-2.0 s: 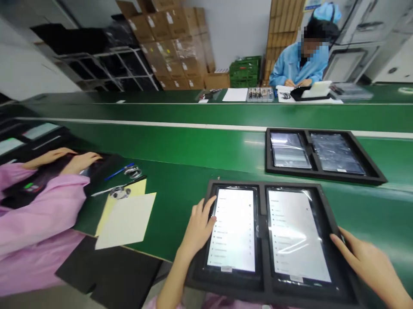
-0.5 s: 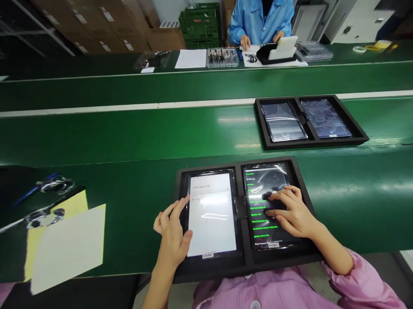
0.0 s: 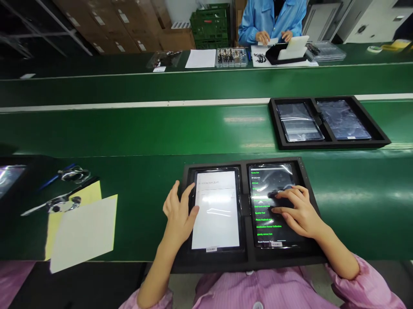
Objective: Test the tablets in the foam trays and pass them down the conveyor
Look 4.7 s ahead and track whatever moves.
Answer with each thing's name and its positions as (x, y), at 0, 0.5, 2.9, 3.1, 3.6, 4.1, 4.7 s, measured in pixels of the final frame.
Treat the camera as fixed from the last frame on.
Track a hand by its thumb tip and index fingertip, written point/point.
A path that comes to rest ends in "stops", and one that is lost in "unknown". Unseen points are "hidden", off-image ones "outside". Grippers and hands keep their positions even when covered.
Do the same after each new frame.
left hand: (198, 204)/(193, 185) (194, 194)/(189, 176) (223, 184)/(225, 171) (224, 167)/(227, 166) (227, 180)/(227, 182) (226, 181)/(226, 178) (223, 177)/(223, 177)

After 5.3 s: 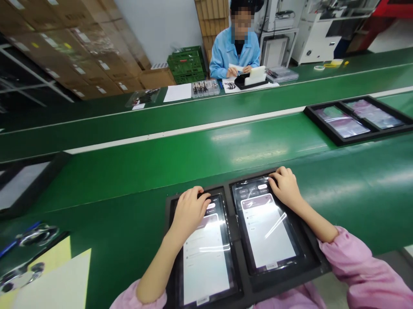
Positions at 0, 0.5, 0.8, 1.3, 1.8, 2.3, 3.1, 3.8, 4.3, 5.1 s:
left hand: (207, 197)/(209, 197) (207, 192)/(203, 198) (206, 197)/(202, 198) (208, 199)/(205, 196) (207, 195)/(207, 196) (217, 235)/(225, 194) (225, 222)/(224, 216) (214, 206)/(224, 206) (209, 207)/(223, 207) (178, 204)/(187, 205)
right hand: (269, 177)/(268, 178) (265, 173)/(269, 177) (256, 174)/(267, 176) (258, 184)/(269, 178) (266, 178)/(268, 178) (268, 214)/(263, 192) (286, 194)/(281, 195) (287, 195)/(281, 196) (287, 195)/(279, 191) (287, 194)/(280, 184)

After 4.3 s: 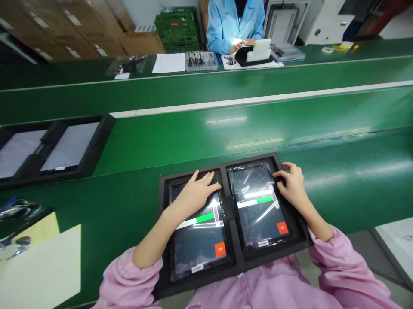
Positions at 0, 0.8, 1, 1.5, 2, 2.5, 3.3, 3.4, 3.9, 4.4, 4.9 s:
left hand: (203, 188)/(217, 189) (171, 184)/(180, 186) (171, 184)/(178, 186) (190, 181)/(191, 185) (176, 183)/(180, 185) (176, 185)/(180, 186) (168, 245)/(173, 214) (168, 255)/(173, 222) (180, 250)/(169, 246) (221, 196)/(218, 183) (218, 197)/(217, 184)
right hand: (280, 181)/(273, 177) (280, 179)/(274, 170) (281, 179)/(275, 168) (281, 179)/(274, 167) (280, 178)/(275, 166) (280, 178)/(274, 165) (278, 209)/(267, 204) (273, 220)/(259, 219) (274, 206)/(263, 196) (280, 178)/(271, 172) (277, 177)/(269, 170)

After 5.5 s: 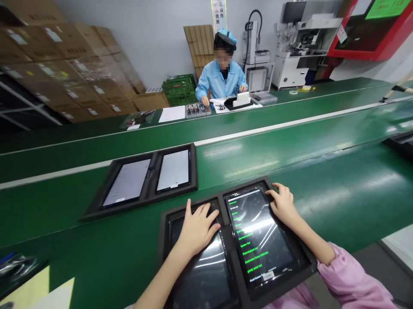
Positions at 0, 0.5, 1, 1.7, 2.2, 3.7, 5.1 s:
black foam tray with two tablets: (228, 247) (228, 247) (257, 230) (267, 151) (261, 151) stops
black foam tray with two tablets: (150, 178) (150, 178) (150, 178) (176, 169) (184, 169) (226, 241) (226, 241)
left hand: (219, 222)/(218, 213) (172, 223)/(168, 211) (188, 273)/(192, 252) (183, 191)/(179, 185) (186, 191)/(186, 188) (203, 262)/(190, 239) (161, 261)/(154, 240)
right hand: (275, 201)/(265, 194) (276, 204)/(267, 194) (330, 243)/(333, 236) (272, 177)/(293, 162) (268, 178)/(270, 180) (254, 199)/(251, 197) (265, 210)/(257, 215)

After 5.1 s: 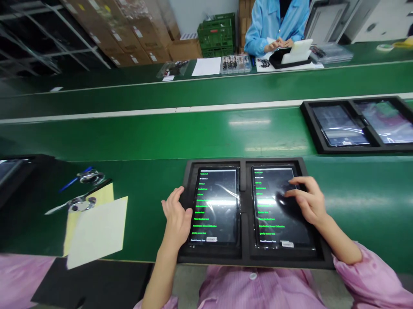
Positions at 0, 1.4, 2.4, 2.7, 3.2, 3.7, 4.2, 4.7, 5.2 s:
left hand: (187, 207)/(182, 189) (238, 192)/(238, 176) (225, 181)/(227, 175) (220, 172)/(223, 169) (223, 166)/(220, 172) (226, 173)/(218, 171) (223, 167)/(218, 170) (224, 187)/(221, 170) (226, 168)/(221, 172)
right hand: (296, 196)/(283, 197) (281, 171)/(276, 165) (290, 168)/(281, 173) (295, 163)/(285, 165) (288, 160)/(285, 167) (273, 168)/(284, 171) (273, 175)/(283, 170) (276, 193)/(281, 169) (289, 174)/(284, 175)

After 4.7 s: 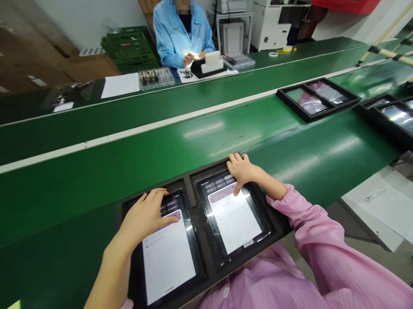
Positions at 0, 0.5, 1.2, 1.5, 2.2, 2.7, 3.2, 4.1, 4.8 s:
left hand: (176, 213)/(169, 196) (170, 192)/(168, 198) (182, 218)/(177, 191) (183, 232)/(184, 191) (189, 224)/(189, 211) (180, 205)/(188, 204) (181, 204)/(189, 203) (179, 204)/(188, 198) (172, 202)/(181, 198)
right hand: (230, 194)/(229, 169) (231, 173)/(230, 175) (238, 199)/(239, 205) (249, 172)/(247, 183) (251, 182)/(247, 185) (252, 183)/(244, 182) (252, 182)/(241, 178) (252, 183)/(240, 175) (253, 183)/(240, 174)

